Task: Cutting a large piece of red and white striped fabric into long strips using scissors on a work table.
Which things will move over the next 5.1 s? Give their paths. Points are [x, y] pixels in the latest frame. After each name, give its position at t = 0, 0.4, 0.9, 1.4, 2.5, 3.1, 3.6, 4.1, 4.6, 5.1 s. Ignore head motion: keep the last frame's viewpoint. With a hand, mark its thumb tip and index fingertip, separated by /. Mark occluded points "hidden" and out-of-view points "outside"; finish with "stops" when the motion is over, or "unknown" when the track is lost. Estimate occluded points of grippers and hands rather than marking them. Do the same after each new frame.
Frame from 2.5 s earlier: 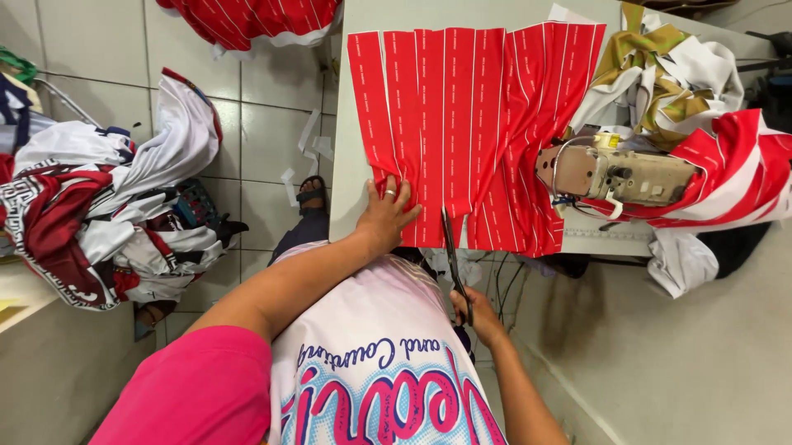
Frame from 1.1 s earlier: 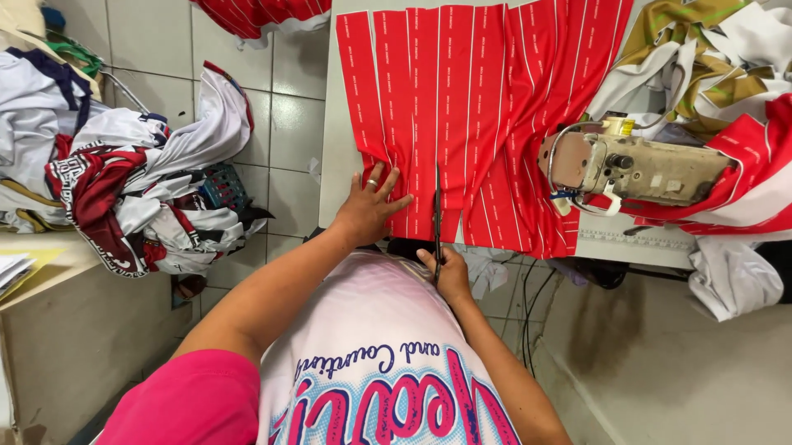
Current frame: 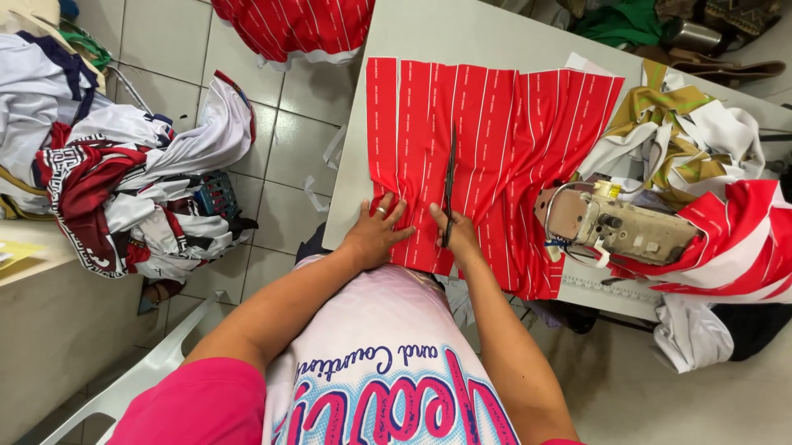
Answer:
black tailor's scissors: [449, 188] [452, 167] [454, 139] [456, 114] [463, 264] [464, 244] [465, 227] [471, 196] [475, 174] [480, 148]
left hand: [387, 256]/[412, 229] [385, 256]/[411, 228] [385, 257]/[411, 228] [385, 255]/[410, 227] [405, 256]/[436, 234] [407, 256]/[436, 232] [405, 257]/[432, 235] [406, 260]/[434, 236] stops
right hand: [429, 207]/[438, 226] [431, 185]/[441, 207] [431, 159]/[444, 181] [434, 133]/[449, 155] [452, 290]/[458, 305] [444, 263]/[451, 279] [445, 251]/[455, 267] [450, 218]/[461, 237] [452, 195]/[465, 213] [456, 172]/[472, 190]

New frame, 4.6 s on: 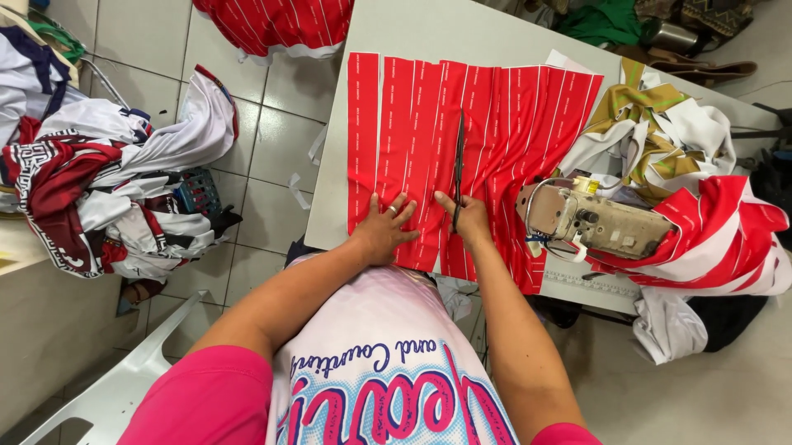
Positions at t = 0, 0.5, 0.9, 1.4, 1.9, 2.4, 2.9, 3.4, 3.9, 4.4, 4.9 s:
black tailor's scissors: [459, 171] [463, 144] [467, 132] [476, 146] [414, 266] [427, 351] [541, 384] [536, 389] [520, 354] [461, 332] [467, 218]
red pinstriped fabric sheet: [517, 167] [517, 167] [517, 167] [517, 167] [517, 167] [517, 167] [517, 167] [517, 167] [517, 167] [466, 138] [421, 102]
bunch of red fabric strips: [405, 155] [405, 155] [405, 155] [406, 151] [393, 149] [392, 160] [569, 305] [731, 241] [700, 234] stops
left hand: [392, 259]/[417, 234] [394, 260]/[418, 233] [398, 264]/[419, 235] [391, 229]/[369, 186] [393, 237]/[372, 199] [380, 249]/[388, 241] [641, 364]/[647, 365] [784, 291]/outside [487, 207]/[496, 168] [426, 130]/[445, 48] [379, 133]/[375, 80]
right hand: [436, 192]/[449, 210] [440, 169]/[457, 187] [443, 149]/[459, 167] [458, 169]/[470, 190] [392, 292]/[408, 304] [411, 381]/[423, 388] [513, 402]/[508, 412] [510, 407]/[512, 423] [507, 382]/[512, 390] [446, 365]/[451, 363] [459, 257]/[471, 246]

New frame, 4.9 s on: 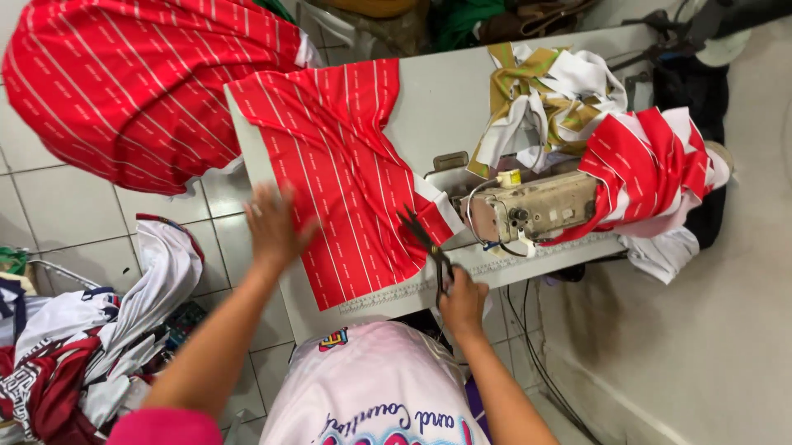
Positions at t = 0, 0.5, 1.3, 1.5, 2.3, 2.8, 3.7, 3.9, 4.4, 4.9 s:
black tailor's scissors: [433, 251] [412, 223] [486, 226] [457, 258] [512, 192] [534, 236] [449, 306] [407, 350] [343, 352] [337, 338]
red pinstriped fabric sheet: [340, 179] [326, 192] [340, 172] [354, 181] [361, 175] [373, 172] [371, 207] stops
left hand: [318, 222]/[290, 184] [284, 286]/[278, 290] [261, 246]/[262, 250] [288, 277]/[283, 275] [239, 220]/[242, 241] [261, 264]/[264, 268] [299, 322]/[296, 321] [298, 340]/[288, 328] [288, 362]/[293, 324] [288, 364]/[289, 321]
right hand: [444, 289]/[449, 275] [430, 268]/[432, 257] [476, 266]/[487, 268] [468, 291]/[474, 288] [498, 206]/[514, 205] [524, 261]/[537, 257] [446, 338]/[463, 332] [415, 382]/[428, 377] [339, 378]/[347, 388] [323, 374]/[338, 381]

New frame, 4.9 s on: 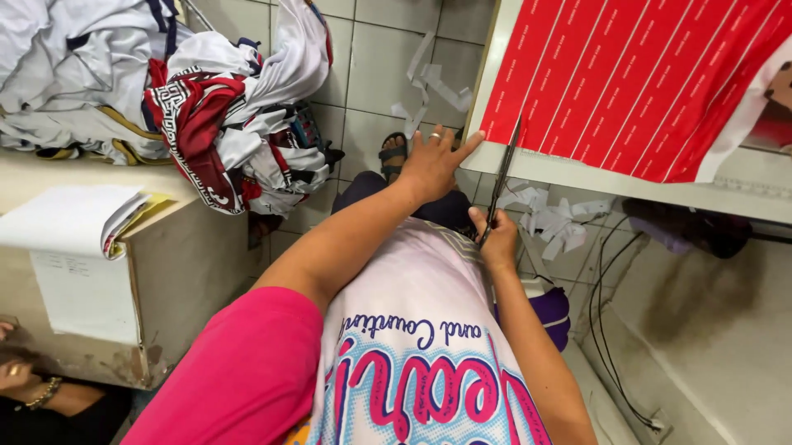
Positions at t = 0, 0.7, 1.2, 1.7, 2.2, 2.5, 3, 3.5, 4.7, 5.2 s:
black tailor's scissors: [501, 180] [507, 155] [519, 126] [546, 72] [574, 18] outside outside [538, 231] [545, 156] [567, 106]
left hand: [451, 181]/[480, 132] [449, 179]/[478, 132] [450, 181]/[478, 133] [451, 181]/[476, 134] [453, 182]/[477, 133] [453, 178]/[476, 132] [450, 179]/[474, 135] [479, 176]/[513, 140] [479, 177]/[509, 142] [473, 172]/[506, 140]
right hand: [471, 210]/[480, 224] [476, 184]/[484, 203] [485, 158]/[495, 177] [516, 99]/[516, 130] [539, 39]/[541, 79] [541, 20]/[545, 61] outside/[561, 43] [523, 261]/[528, 274] [514, 168]/[522, 191] [534, 124]/[540, 151]

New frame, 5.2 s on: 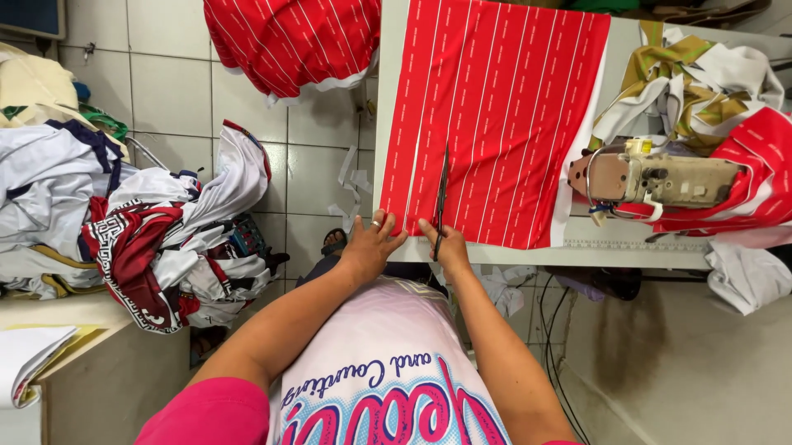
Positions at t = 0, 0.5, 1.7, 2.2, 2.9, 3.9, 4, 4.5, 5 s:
black tailor's scissors: [441, 204] [447, 170] [460, 117] [459, 272] [451, 273] [463, 223] [462, 225] [474, 193] [483, 159]
left hand: [382, 262]/[404, 233] [381, 259]/[403, 234] [387, 254]/[402, 234] [393, 257]/[418, 225] [416, 272]/[434, 236] stops
right hand: [419, 220]/[430, 239] [426, 190]/[438, 209] [440, 126]/[444, 150] [459, 305]/[468, 314] [435, 294]/[436, 307] [440, 241]/[449, 261] [439, 243]/[450, 261] [450, 210]/[460, 230] [464, 172]/[470, 197]

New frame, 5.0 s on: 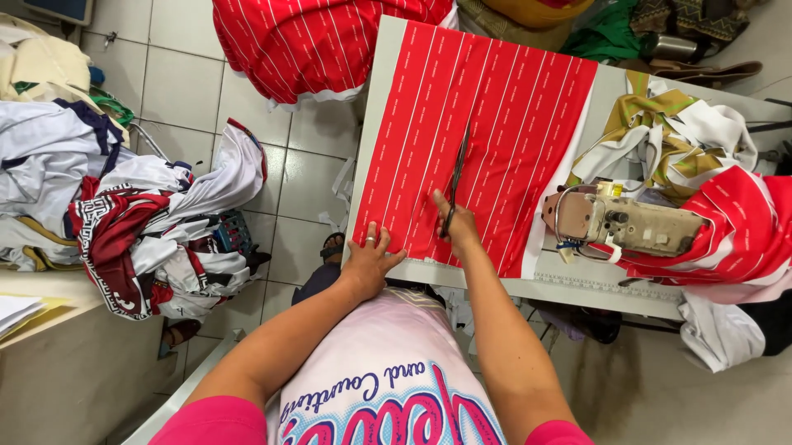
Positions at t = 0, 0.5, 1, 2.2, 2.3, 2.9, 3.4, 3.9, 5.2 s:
black tailor's scissors: [455, 180] [466, 152] [470, 146] [441, 293] [442, 292] [453, 259] [467, 226] [477, 198] [497, 135]
left hand: [382, 281]/[402, 252] [386, 283]/[402, 252] [392, 284]/[405, 252] [404, 288]/[428, 259] [404, 289]/[428, 260] [403, 287]/[427, 259] [403, 287]/[427, 259] [405, 286]/[426, 258] [409, 275]/[425, 256]
right hand: [435, 192]/[440, 216] [445, 160]/[450, 187] [457, 150]/[455, 181] [420, 315]/[425, 331] [420, 316]/[426, 331] [428, 275]/[436, 293] [444, 239]/[449, 261] [452, 212]/[459, 234] [474, 144]/[479, 172]

